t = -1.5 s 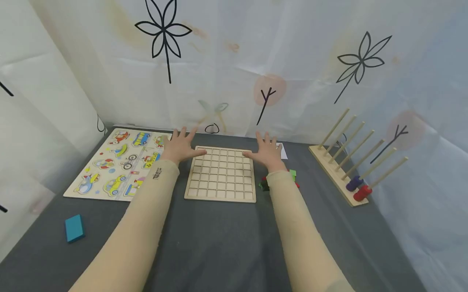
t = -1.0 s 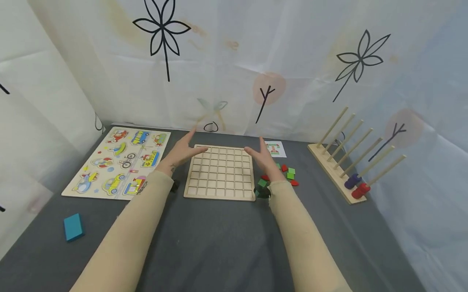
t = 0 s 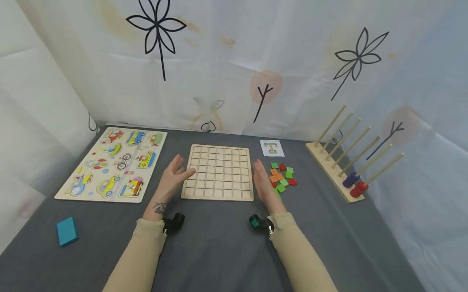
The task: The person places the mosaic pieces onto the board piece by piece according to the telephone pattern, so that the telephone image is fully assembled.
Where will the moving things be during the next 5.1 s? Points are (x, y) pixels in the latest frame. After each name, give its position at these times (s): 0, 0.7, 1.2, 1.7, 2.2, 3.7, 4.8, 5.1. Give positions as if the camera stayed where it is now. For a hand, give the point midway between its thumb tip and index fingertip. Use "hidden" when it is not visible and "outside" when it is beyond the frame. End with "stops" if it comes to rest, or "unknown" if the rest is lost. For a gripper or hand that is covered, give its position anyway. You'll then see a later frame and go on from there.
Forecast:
green square tile: (279, 197) (279, 197) (279, 197) (279, 200) (274, 192) (235, 163) stops
left hand: (184, 162) (187, 179) (187, 186) stops
right hand: (255, 163) (258, 167) (277, 175) (278, 200) (268, 185) (234, 162) (259, 156) (281, 164)

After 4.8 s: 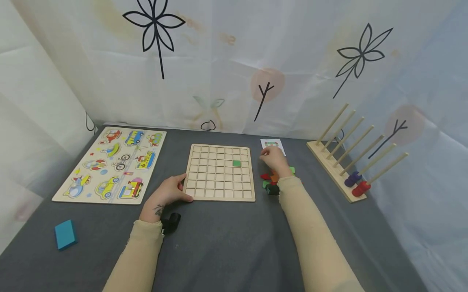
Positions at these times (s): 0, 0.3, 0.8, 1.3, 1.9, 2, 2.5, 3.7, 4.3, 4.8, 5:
red quarter-circle tile: hidden hidden (283, 168) (281, 153) (244, 150) (241, 151) (236, 157) stops
right hand: (260, 156) (282, 163) (282, 170) (281, 154) (243, 149) (240, 151) (235, 156) (268, 150) (291, 173) (278, 190) (276, 193)

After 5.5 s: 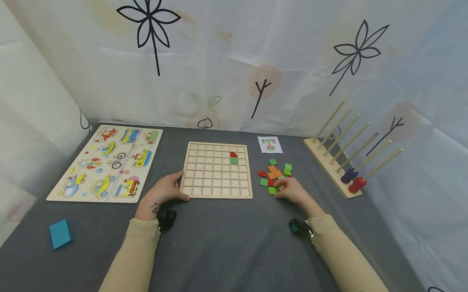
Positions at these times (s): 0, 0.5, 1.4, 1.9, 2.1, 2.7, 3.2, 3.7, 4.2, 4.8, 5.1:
green square tile: (272, 191) (259, 169) (228, 154) stops
green square tile: (280, 186) (280, 186) (280, 186) (280, 186) (280, 186) (280, 186) (280, 186) (281, 185) (281, 182) (246, 154) (229, 149)
right hand: (274, 193) (259, 172) (227, 152) (226, 152) (226, 152) (254, 158) (280, 182) (281, 188) (281, 186) (246, 156) (230, 149)

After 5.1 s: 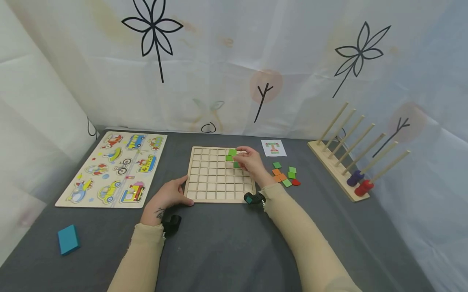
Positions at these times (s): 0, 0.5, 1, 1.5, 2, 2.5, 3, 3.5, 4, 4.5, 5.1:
green square tile: (233, 152) (223, 152) (222, 157) stops
green square tile: (268, 186) (268, 186) (268, 186) (268, 186) (268, 186) (268, 186) (268, 185) (267, 188) (250, 167) (223, 152) (214, 153)
right hand: (233, 153) (222, 153) (222, 157) (224, 149) (257, 164) (267, 186) (267, 188) (266, 189) (248, 168) (222, 151) (214, 153)

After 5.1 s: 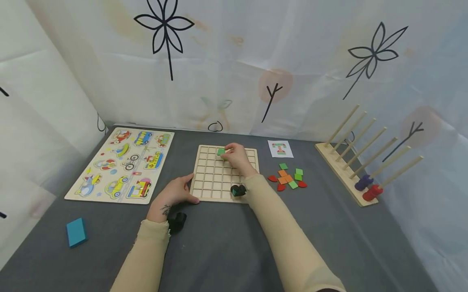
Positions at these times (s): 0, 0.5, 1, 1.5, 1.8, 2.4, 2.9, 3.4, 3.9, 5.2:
red quarter-circle tile: (302, 184) (302, 184) (302, 184) (302, 184) (302, 184) (302, 184) (302, 184) (302, 179) (258, 153) (210, 155)
right hand: (220, 152) (219, 154) (221, 150) (252, 143) (279, 151) (301, 173) (302, 183) (300, 183) (257, 155) (209, 152)

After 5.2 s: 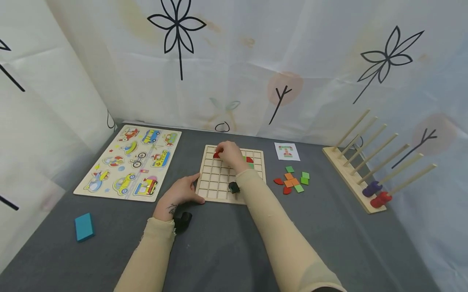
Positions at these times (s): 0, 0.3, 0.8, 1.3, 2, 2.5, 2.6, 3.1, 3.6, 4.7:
green square tile: (299, 188) (299, 188) (299, 188) (299, 188) (299, 188) (299, 188) (299, 188) (300, 188) (287, 172) (219, 161)
right hand: (216, 152) (217, 154) (218, 155) (226, 151) (289, 176) (301, 187) (300, 189) (300, 191) (286, 175) (218, 160)

